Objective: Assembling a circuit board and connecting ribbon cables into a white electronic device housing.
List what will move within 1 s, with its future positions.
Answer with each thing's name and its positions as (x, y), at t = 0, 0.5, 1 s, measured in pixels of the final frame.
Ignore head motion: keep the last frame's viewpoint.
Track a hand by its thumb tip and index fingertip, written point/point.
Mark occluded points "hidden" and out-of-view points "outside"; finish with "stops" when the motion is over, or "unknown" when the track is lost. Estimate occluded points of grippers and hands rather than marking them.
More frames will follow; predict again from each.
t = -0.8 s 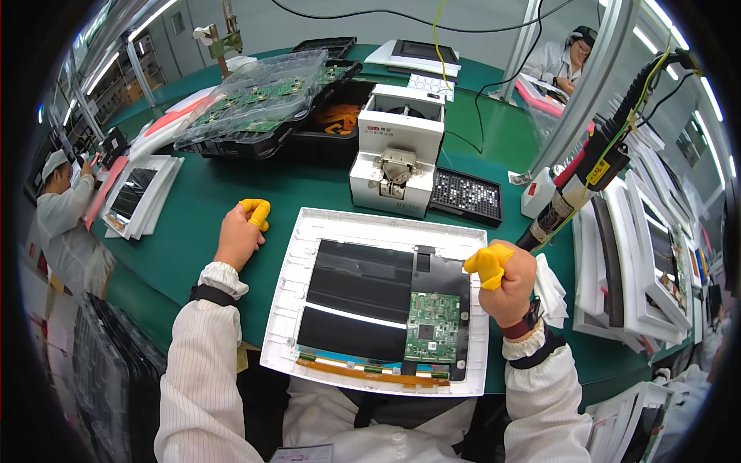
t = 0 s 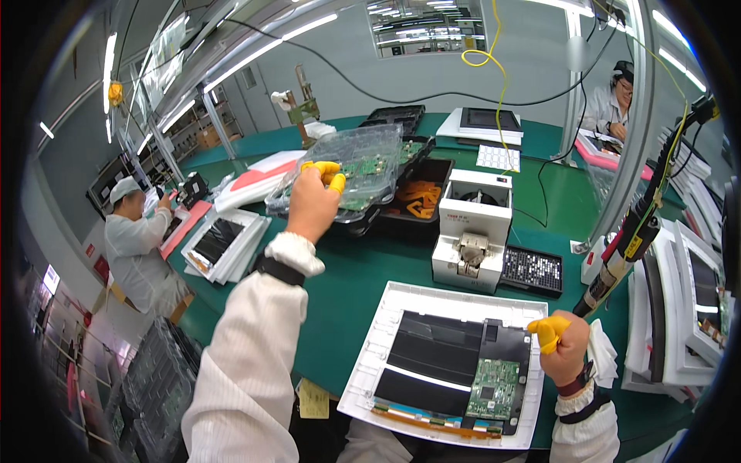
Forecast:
left hand: (341, 180)/(334, 172) (362, 172)/(364, 161) (363, 182)/(368, 165)
right hand: (532, 327)/(536, 331) (521, 337)/(525, 332) (521, 339)/(525, 332)

